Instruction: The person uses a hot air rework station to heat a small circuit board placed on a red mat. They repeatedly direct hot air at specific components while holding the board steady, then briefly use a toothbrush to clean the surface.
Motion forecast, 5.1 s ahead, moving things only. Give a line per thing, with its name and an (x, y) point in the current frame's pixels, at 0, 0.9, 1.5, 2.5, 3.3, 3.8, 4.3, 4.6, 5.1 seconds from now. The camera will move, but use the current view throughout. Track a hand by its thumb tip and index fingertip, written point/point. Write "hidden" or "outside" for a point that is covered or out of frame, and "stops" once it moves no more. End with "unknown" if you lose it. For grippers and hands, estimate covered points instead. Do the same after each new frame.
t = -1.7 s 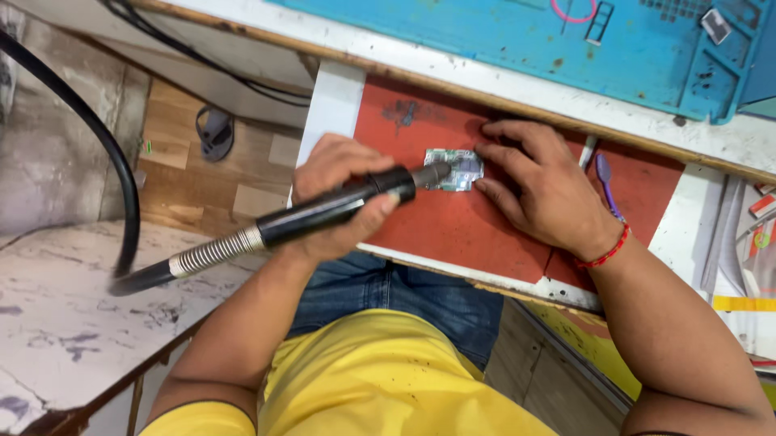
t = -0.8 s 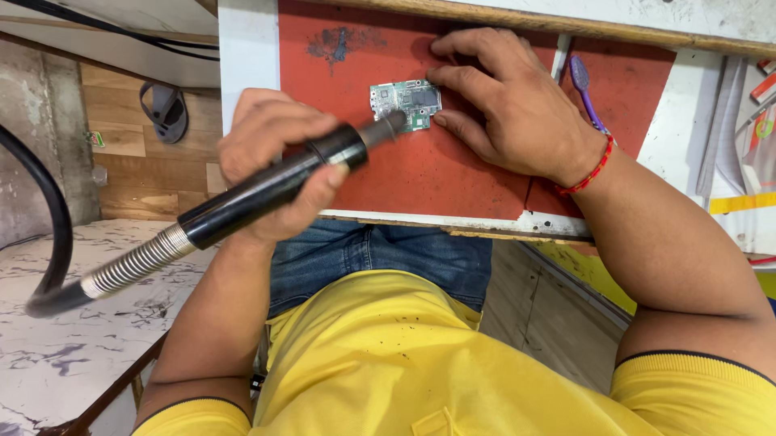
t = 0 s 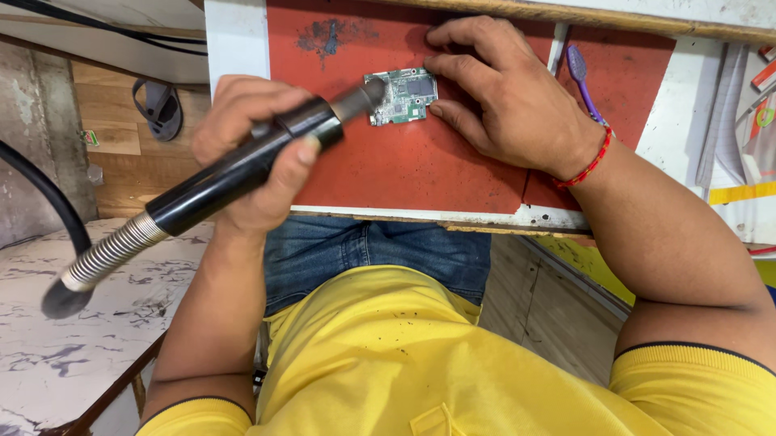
black hot air gun with hose: (221, 184) (215, 187) (234, 204) (237, 196) (244, 194) (248, 193) (238, 201) (236, 205) (208, 209)
left hand: (315, 142)/(299, 108) (307, 143)/(288, 106) (330, 174)/(316, 134) (338, 157)/(317, 115) (359, 173)/(335, 125) (353, 166)/(330, 118) (347, 183)/(335, 138) (346, 191)/(337, 143) (326, 184)/(314, 131)
right hand: (435, 111)/(432, 67) (432, 130)/(421, 60) (431, 122)/(425, 59) (454, 110)/(429, 61) (442, 121)/(431, 68) (439, 112)/(434, 61) (444, 122)/(437, 71) (451, 119)/(440, 67) (430, 113)/(421, 60)

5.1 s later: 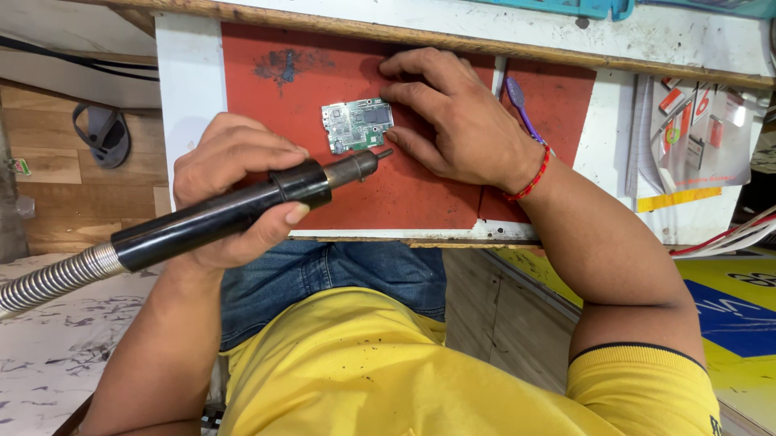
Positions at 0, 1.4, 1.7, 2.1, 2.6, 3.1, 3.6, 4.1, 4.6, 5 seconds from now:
black hot air gun with hose: (194, 225) (180, 198) (184, 199) (176, 183) (163, 180) (184, 193) (215, 219) (219, 217) (198, 204) (201, 213)
small green circuit board: (358, 125) (375, 101) (373, 107) (374, 104) (370, 92) (369, 96) (370, 121) (366, 123) (371, 110) (372, 106)
left hand: (305, 199)/(291, 153) (289, 172)/(279, 139) (289, 168)/(276, 131) (284, 147)/(268, 116) (274, 147)/(265, 120) (285, 158)/(272, 128) (319, 195)/(307, 151) (323, 192)/(306, 152) (292, 161)/(272, 125) (301, 187)/(285, 147)
right hand: (393, 135)/(383, 90) (391, 131)/(383, 69) (389, 138)/(378, 77) (394, 133)/(379, 75) (397, 122)/(372, 62) (394, 129)/(382, 66) (404, 137)/(391, 93) (403, 140)/(389, 97) (402, 124)/(392, 81) (399, 123)/(389, 77)

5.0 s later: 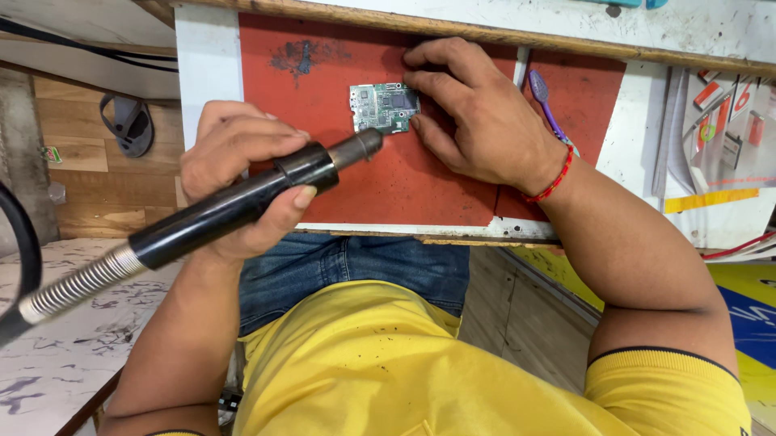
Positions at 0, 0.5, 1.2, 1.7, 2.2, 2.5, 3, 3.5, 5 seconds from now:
black hot air gun with hose: (209, 218) (219, 226) (202, 208) (213, 205) (220, 204) (209, 202) (204, 194) (222, 203) (213, 223)
left hand: (308, 192)/(294, 150) (323, 190)/(305, 151) (302, 161)/(286, 130) (312, 171)/(294, 133) (311, 166)/(290, 128) (316, 172)/(295, 126) (308, 159)/(289, 121) (328, 180)/(316, 139) (315, 198)/(300, 156)
right hand: (412, 124)/(402, 77) (402, 146)/(394, 87) (398, 137)/(388, 79) (402, 139)/(394, 75) (413, 142)/(395, 86) (404, 135)/(397, 79) (404, 127)/(397, 81) (410, 127)/(404, 83) (408, 140)/(394, 82)

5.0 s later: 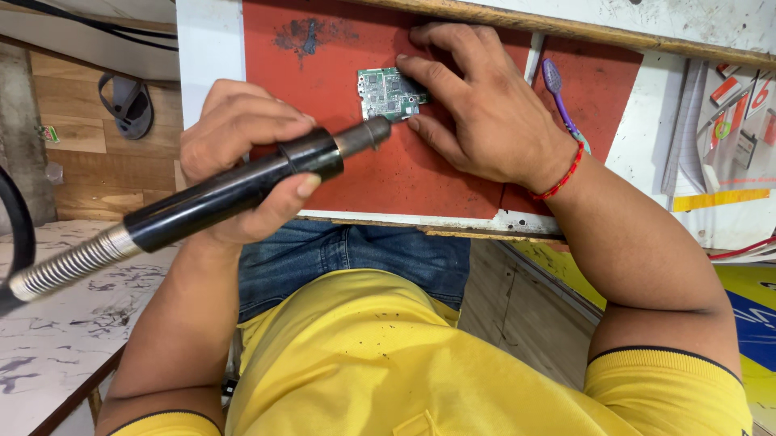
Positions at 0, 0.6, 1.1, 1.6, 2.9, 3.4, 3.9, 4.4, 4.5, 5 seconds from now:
black hot air gun with hose: (209, 202) (183, 180) (186, 187) (208, 194) (173, 208) (152, 202) (143, 168) (166, 179) (197, 203) (190, 191)
small green circuit board: (390, 93) (390, 78) (386, 89) (384, 99) (370, 108) (367, 107) (365, 77) (372, 95) (376, 110) (372, 101)
left hand: (317, 180)/(302, 135) (292, 141)/(274, 102) (294, 160)/(281, 116) (320, 165)/(298, 115) (291, 167)/(272, 121) (286, 160)/(270, 115) (279, 139)/(267, 95) (274, 141)/(263, 109) (315, 198)/(310, 147) (302, 174)/(293, 125)
right hand: (415, 124)/(403, 61) (416, 108)/(403, 46) (414, 115)/(397, 56) (409, 128)/(399, 69) (410, 128)/(400, 77) (409, 126)/(402, 75) (407, 102)/(399, 46) (409, 117)/(398, 63) (417, 128)/(402, 79) (413, 118)/(405, 69)

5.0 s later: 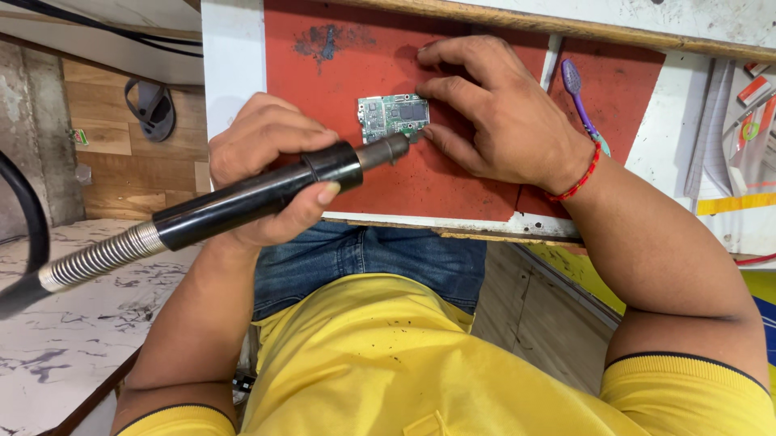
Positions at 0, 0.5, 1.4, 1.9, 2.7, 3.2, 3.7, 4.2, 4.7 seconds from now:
black hot air gun with hose: (233, 205) (234, 185) (249, 197) (243, 202) (258, 196) (246, 187) (252, 190) (259, 198) (246, 192)
small green circuit board: (393, 117) (401, 106) (401, 106) (410, 94) (404, 87) (404, 88) (409, 88) (429, 93) (423, 90)
left hand: (330, 188)/(323, 144) (337, 171)/(326, 126) (353, 176)/(336, 131) (345, 184)/(334, 141) (357, 171)/(341, 132) (354, 162)/(335, 122) (349, 160)/(331, 122) (349, 166)/(331, 125) (345, 159)/(327, 119)
right hand: (430, 133)/(424, 89) (438, 124)/(434, 77) (436, 127)/(430, 79) (442, 112)/(439, 68) (437, 106)/(434, 60) (437, 106)/(433, 63) (441, 105)/(439, 61) (441, 125)/(443, 65) (442, 122)/(435, 61)

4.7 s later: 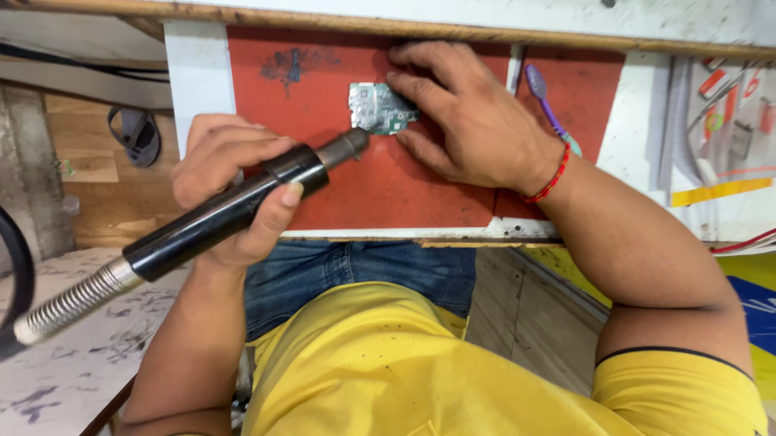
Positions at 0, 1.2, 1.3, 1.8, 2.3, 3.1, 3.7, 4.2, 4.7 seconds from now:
black hot air gun with hose: (201, 225) (190, 233) (176, 217) (195, 222) (191, 216) (178, 204) (146, 205) (162, 228) (186, 240)
small green circuit board: (382, 108) (368, 118) (368, 114) (364, 127) (362, 125) (348, 104) (342, 99) (350, 104) (353, 115)
left hand: (301, 185)/(283, 145) (285, 187)/(268, 154) (263, 160)/(244, 130) (290, 185)/(270, 144) (293, 179)/(272, 132) (276, 180)/(257, 133) (241, 160)/(223, 125) (261, 185)/(241, 139) (287, 200)/(260, 153)
right hand: (405, 137)/(390, 79) (399, 141)/(376, 84) (394, 141)/(377, 80) (396, 147)/(379, 87) (400, 130)/(381, 86) (389, 114)/(370, 70) (380, 110)/(365, 64) (385, 114)/(373, 68) (388, 128)/(377, 81)

